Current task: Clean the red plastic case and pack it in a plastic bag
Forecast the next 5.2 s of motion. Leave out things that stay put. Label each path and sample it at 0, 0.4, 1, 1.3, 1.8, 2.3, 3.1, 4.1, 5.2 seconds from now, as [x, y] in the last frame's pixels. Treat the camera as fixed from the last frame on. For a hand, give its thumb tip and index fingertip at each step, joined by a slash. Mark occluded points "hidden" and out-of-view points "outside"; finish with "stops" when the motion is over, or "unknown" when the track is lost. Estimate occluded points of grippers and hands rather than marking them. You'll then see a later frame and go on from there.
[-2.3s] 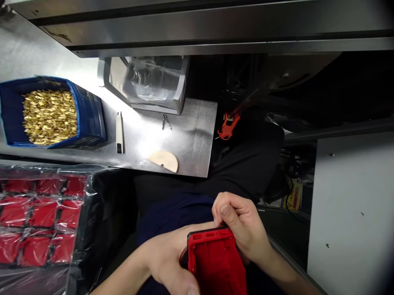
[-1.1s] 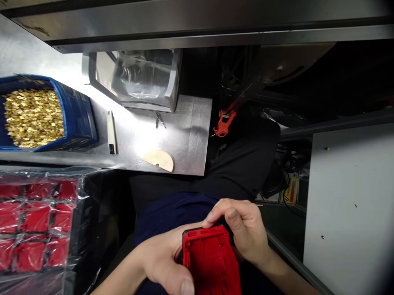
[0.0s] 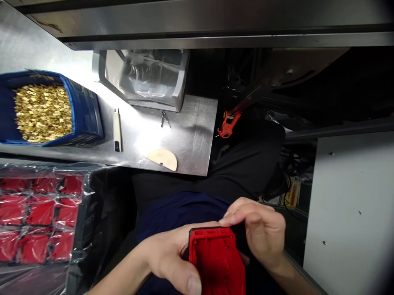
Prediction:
red plastic case with black trim: [216, 262] [215, 260] [198, 205] [200, 205] [191, 202] [164, 227] [156, 243] [163, 242] [171, 238]
small metal nail clipper: [165, 120] [165, 120] [165, 120] [165, 120] [165, 120] [165, 120] [175, 208] [170, 216] [181, 143]
left hand: outside/[238, 262] outside/[229, 245] [188, 179]/[196, 173] [188, 175]/[201, 175] [180, 182]/[189, 167] [149, 218]/[172, 188] [135, 252]/[182, 205] [158, 253]/[191, 202] [164, 232]/[180, 194]
right hand: [251, 214]/[231, 224] [234, 216]/[230, 218] [204, 244]/[207, 233] [206, 230]/[204, 232] [196, 226]/[195, 230] [167, 146]/[172, 148] [177, 215]/[169, 207] [177, 227]/[166, 214] [180, 148]/[181, 140]

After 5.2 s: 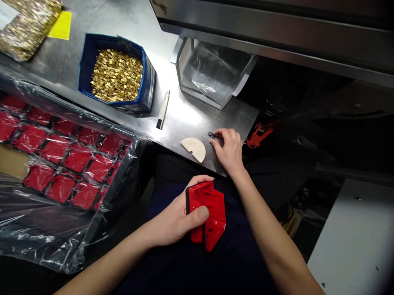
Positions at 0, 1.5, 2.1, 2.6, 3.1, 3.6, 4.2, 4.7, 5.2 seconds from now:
red plastic case with black trim: [206, 215] [233, 208] [241, 220] [230, 210] [224, 208] [228, 202] [186, 202] [180, 203] [181, 199]
beige half-round cleaning pad: [194, 148] [194, 148] [194, 148] [194, 148] [194, 148] [194, 148] [194, 148] [188, 146] [187, 199]
left hand: [210, 206]/[213, 181] [226, 178]/[244, 185] [243, 195]/[252, 193] [226, 185]/[233, 178] [220, 182]/[233, 175] [228, 232]/[225, 170] [178, 169]/[192, 169] [171, 177]/[187, 176] [178, 173]/[190, 176]
right hand: [214, 141]/[216, 134] [232, 212]/[229, 219] [252, 195]/[238, 217] [228, 222]/[220, 214] [225, 199]/[216, 197] [237, 182]/[229, 182] [200, 189]/[198, 200] [189, 151]/[192, 148] [195, 204]/[199, 202]

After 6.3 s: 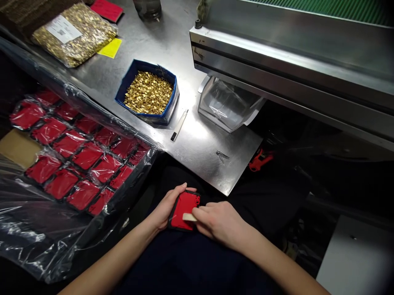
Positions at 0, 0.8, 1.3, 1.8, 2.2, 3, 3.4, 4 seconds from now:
red plastic case with black trim: [185, 211] [185, 213] [184, 213] [182, 208] [182, 208] [192, 208] [193, 209] [182, 219]
beige half-round cleaning pad: [190, 217] [192, 219] [193, 219] [194, 184] [197, 142] stops
orange air blow gun: [260, 160] [260, 160] [260, 160] [260, 160] [258, 159] [257, 211] [226, 219] [257, 211]
left hand: [187, 183]/[196, 190] [187, 185]/[195, 192] [186, 184]/[195, 192] [184, 180]/[194, 194] [177, 181]/[194, 187] [193, 191]/[202, 185] [197, 199]/[202, 188] [180, 220]/[203, 181]
right hand: [198, 221]/[204, 221] [196, 221]/[203, 222] [198, 218]/[202, 219] [193, 187]/[197, 186] [260, 161]/[256, 157] [264, 207]/[255, 197] [245, 224]/[246, 222] [284, 225]/[286, 226]

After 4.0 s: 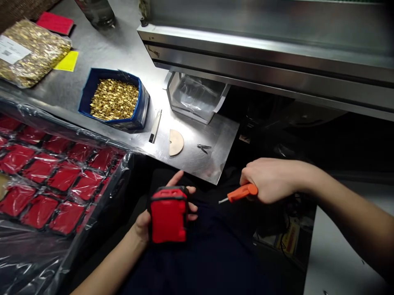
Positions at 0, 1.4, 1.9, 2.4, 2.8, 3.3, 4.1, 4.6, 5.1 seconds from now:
red plastic case with black trim: [169, 216] [202, 169] [199, 163] stops
orange air blow gun: [244, 193] [259, 155] [335, 209] [292, 221] [297, 219] [303, 220] [306, 222] [304, 223] [301, 223]
left hand: [157, 214]/[183, 175] [200, 157]/[197, 150] [303, 180]/[347, 184] [298, 205]/[300, 209] [298, 199]/[299, 201] [301, 199]/[299, 200] [303, 200]/[302, 200] [304, 201]/[302, 201] [300, 200]/[302, 203]
right hand: [262, 198]/[264, 198] [261, 155]/[254, 145] [306, 184]/[335, 185] outside outside outside [383, 275]/outside outside [393, 267]/outside

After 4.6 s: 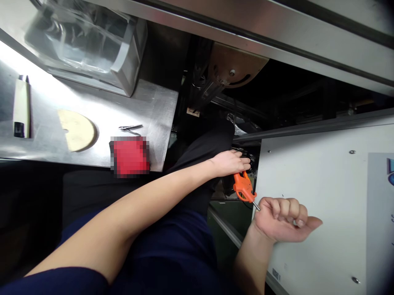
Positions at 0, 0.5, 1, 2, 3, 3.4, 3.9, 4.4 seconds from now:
orange air blow gun: [244, 188] [242, 188] [243, 188] [239, 186] [209, 163] [189, 130] [187, 127] [187, 122]
right hand: [309, 217]/[296, 227] [294, 204]/[300, 222] [310, 230]/[298, 238] [271, 230]/[264, 243] [217, 147]/[210, 138] [198, 126]/[197, 120] [194, 128]/[197, 120] [198, 121]/[203, 115]

